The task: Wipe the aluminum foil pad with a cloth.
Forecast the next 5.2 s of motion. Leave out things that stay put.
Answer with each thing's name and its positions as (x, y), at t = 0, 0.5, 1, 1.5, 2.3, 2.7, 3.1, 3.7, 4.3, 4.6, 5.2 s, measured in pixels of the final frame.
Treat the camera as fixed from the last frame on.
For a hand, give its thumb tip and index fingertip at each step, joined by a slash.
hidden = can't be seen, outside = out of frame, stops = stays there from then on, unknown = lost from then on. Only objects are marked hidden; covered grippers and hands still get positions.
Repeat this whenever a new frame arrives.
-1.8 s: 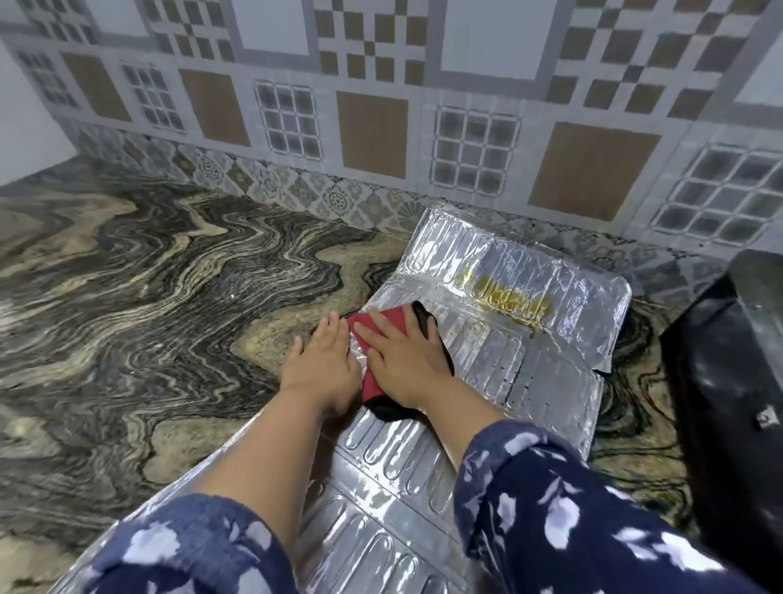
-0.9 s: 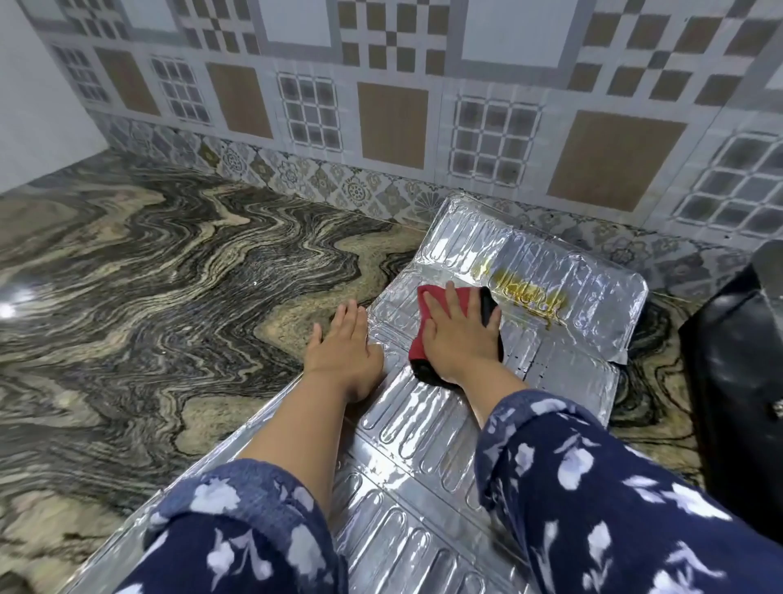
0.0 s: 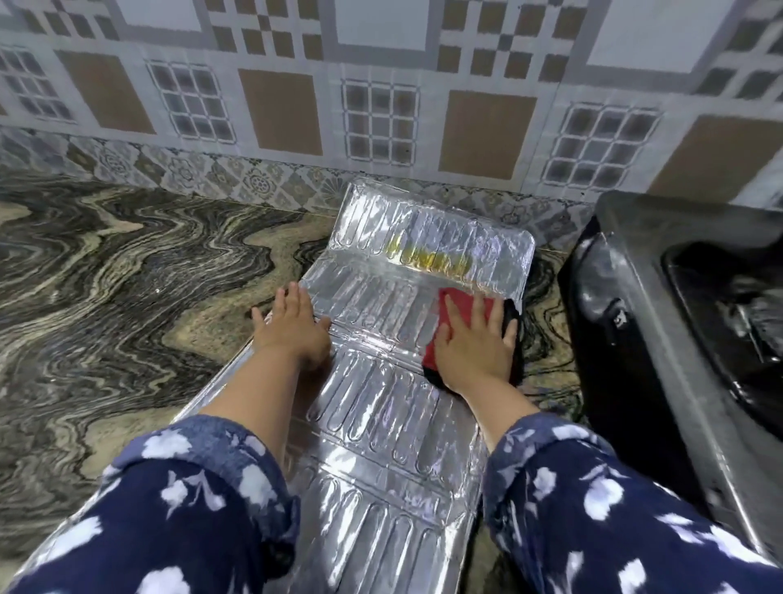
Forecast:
red cloth with black trim: (471, 333) (406, 327) (415, 313) (410, 363) (379, 295) (383, 262) (434, 281) (485, 270) (437, 256) (420, 300) (403, 369)
folding aluminum foil pad: (373, 435) (373, 435) (373, 435) (373, 435) (381, 402) (382, 395) (385, 403) (395, 403) (389, 398) (389, 423) (339, 458)
left hand: (323, 314)/(301, 285) (324, 316)/(302, 287) (351, 305)/(320, 276) (336, 320)/(326, 290) (334, 283)/(320, 257) (340, 284)/(319, 259) (345, 281)/(332, 250) (370, 279)/(351, 251) (372, 280)/(354, 251) (371, 280)/(351, 252) (312, 344)/(288, 311)
right hand: (444, 322)/(453, 292) (378, 317)/(371, 289) (384, 318)/(391, 280) (377, 360)/(376, 320) (363, 285)/(353, 264) (366, 253)/(362, 233) (409, 271)/(414, 246) (458, 269)/(477, 248) (415, 247)/(419, 229) (397, 291)/(397, 267) (374, 358)/(372, 323)

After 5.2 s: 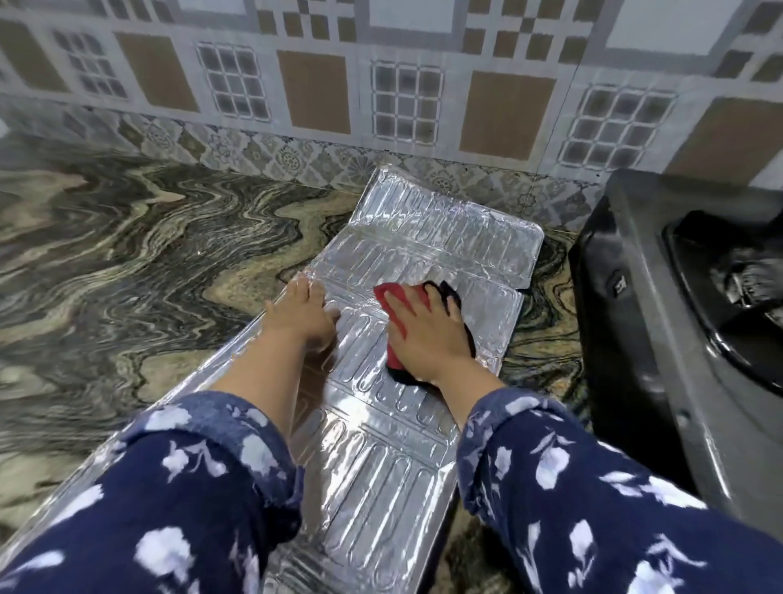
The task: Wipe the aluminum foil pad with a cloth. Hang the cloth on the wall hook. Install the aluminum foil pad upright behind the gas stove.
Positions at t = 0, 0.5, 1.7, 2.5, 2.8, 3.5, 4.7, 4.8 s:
red cloth with black trim: (416, 326) (432, 380) outside outside outside stops
folding aluminum foil pad: (355, 410) (309, 400) (309, 400) (309, 400) (309, 400) (309, 400) (243, 450) (200, 457)
left hand: (334, 306)/(313, 276) (410, 336)/(396, 330) outside outside outside (167, 437)/(195, 401) (65, 368)/(65, 338) outside
right hand: (391, 318)/(389, 288) (434, 325)/(429, 310) outside outside outside (292, 368)/(284, 359) (181, 288)/(171, 289) (176, 271)/(158, 273)

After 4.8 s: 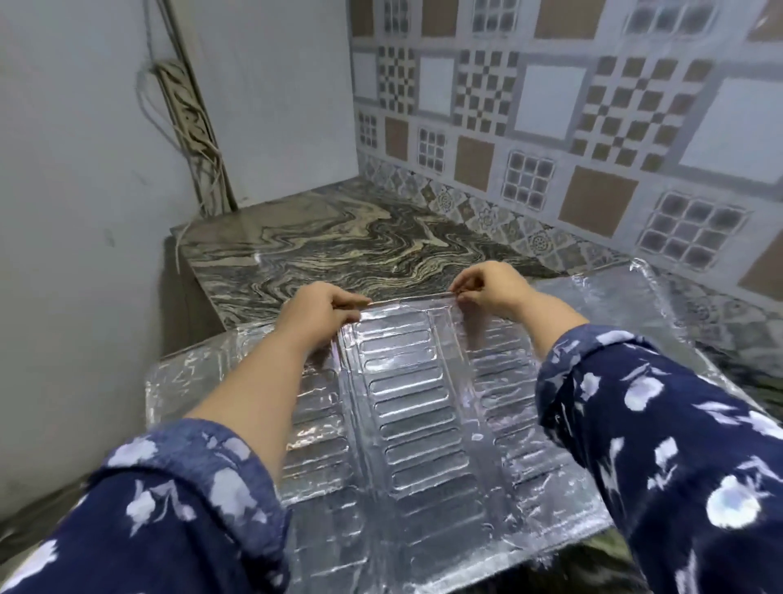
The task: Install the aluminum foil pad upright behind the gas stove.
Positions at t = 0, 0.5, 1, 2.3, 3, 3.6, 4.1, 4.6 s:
folding aluminum foil pad: (416, 429) (349, 394) (331, 337) (551, 185) outside outside outside outside
left hand: (364, 315)/(370, 298) (271, 248)/(273, 238) (224, 197)/(241, 193) outside outside outside outside outside
right hand: (458, 299)/(448, 296) (402, 229)/(395, 225) (408, 179)/(398, 179) outside outside outside outside outside

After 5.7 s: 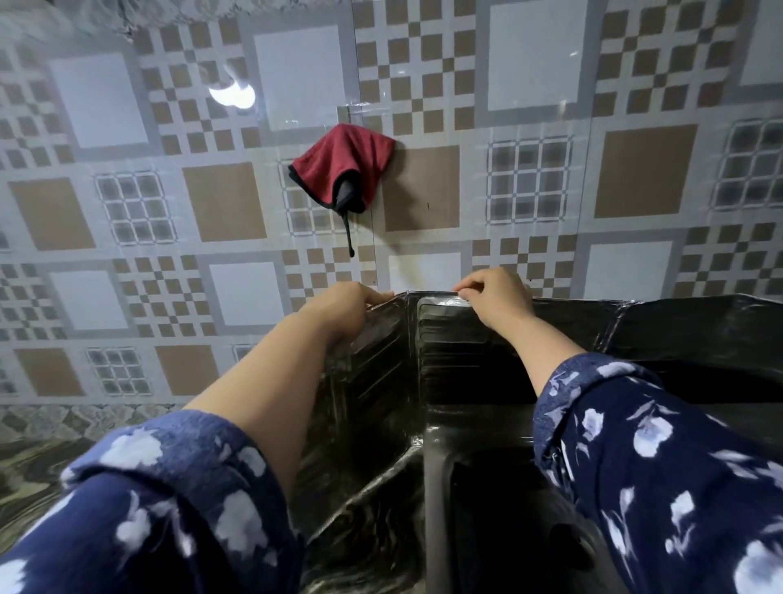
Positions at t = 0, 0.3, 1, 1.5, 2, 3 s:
folding aluminum foil pad: (489, 361) (498, 361) (507, 359) (491, 359) (486, 355) (503, 356)
left hand: (352, 312)/(394, 294) (373, 315)/(397, 293) (413, 316)/(413, 299) (406, 314)/(408, 300) (401, 298)/(394, 288) (428, 305)/(424, 290)
right hand: (460, 288)/(451, 290) (467, 286)/(458, 288) (474, 288)/(464, 289) (455, 284)/(440, 286) (453, 286)/(439, 280) (488, 281)/(468, 280)

